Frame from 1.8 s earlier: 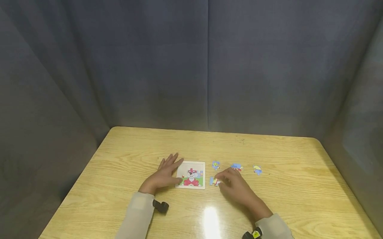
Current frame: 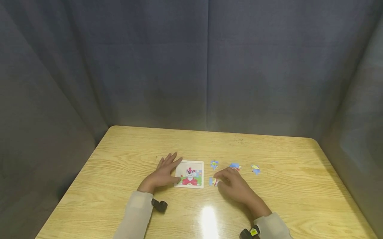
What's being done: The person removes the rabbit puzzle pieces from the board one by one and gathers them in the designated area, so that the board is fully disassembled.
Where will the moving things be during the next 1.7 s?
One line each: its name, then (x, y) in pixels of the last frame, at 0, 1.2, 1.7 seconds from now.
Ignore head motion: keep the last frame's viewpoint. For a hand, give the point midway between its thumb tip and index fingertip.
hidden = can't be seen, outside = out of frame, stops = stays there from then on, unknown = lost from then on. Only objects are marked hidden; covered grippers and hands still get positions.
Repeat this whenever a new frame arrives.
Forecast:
right hand: (216, 177) (193, 168) (194, 168)

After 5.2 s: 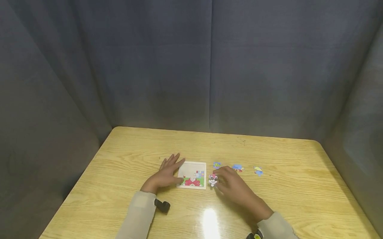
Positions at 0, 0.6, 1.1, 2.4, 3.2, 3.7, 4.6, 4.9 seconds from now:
rabbit face puzzle piece: (214, 180) (237, 187) (240, 188) stops
right hand: (214, 175) (236, 183) (239, 183) (239, 183) (237, 179) (218, 170) (200, 169) (201, 172)

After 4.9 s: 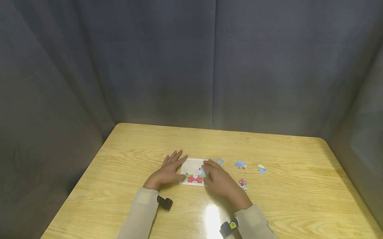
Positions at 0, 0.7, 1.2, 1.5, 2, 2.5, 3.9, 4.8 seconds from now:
pale blue and white puzzle piece: (202, 172) (202, 172) (202, 172) (202, 172) (202, 171) (202, 172) (213, 176) (253, 184)
right hand: (203, 169) (204, 169) (204, 170) (204, 170) (205, 169) (205, 169) (216, 172) (253, 181)

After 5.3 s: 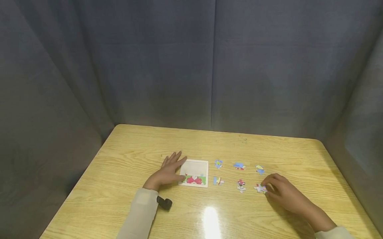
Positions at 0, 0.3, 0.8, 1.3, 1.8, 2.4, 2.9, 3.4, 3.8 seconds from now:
right hand: (259, 186) (260, 186) (261, 186) (260, 183) (230, 179) (191, 172) stops

